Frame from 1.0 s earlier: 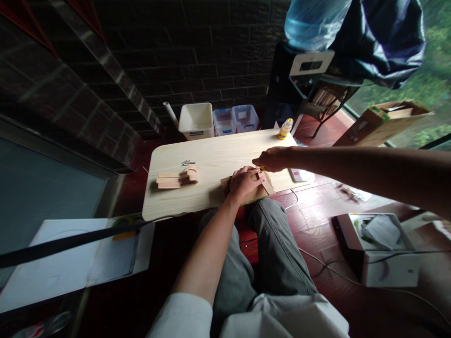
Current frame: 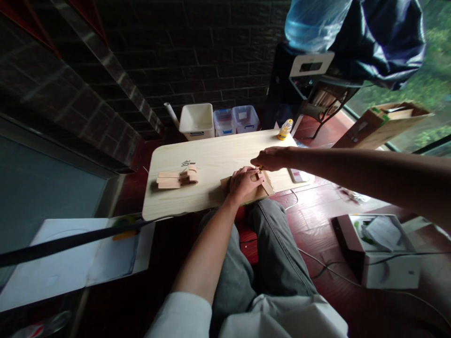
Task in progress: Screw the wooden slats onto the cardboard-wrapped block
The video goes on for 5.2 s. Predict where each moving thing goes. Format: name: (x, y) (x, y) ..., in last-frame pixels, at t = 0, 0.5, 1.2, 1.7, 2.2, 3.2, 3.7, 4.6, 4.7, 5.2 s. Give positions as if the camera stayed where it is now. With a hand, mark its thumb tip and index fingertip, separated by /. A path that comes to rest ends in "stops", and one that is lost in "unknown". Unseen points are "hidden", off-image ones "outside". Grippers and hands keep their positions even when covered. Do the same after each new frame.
left hand: (262, 179)/(260, 172) (262, 179)/(260, 172) (262, 179)/(260, 172) (262, 179)/(260, 171) (262, 179)/(259, 171) (256, 189)/(254, 181) stops
right hand: (264, 169)/(259, 167) (262, 170)/(261, 164) (263, 170)/(262, 167) (265, 166)/(264, 163) (257, 169)/(255, 161) (258, 175)/(260, 172) stops

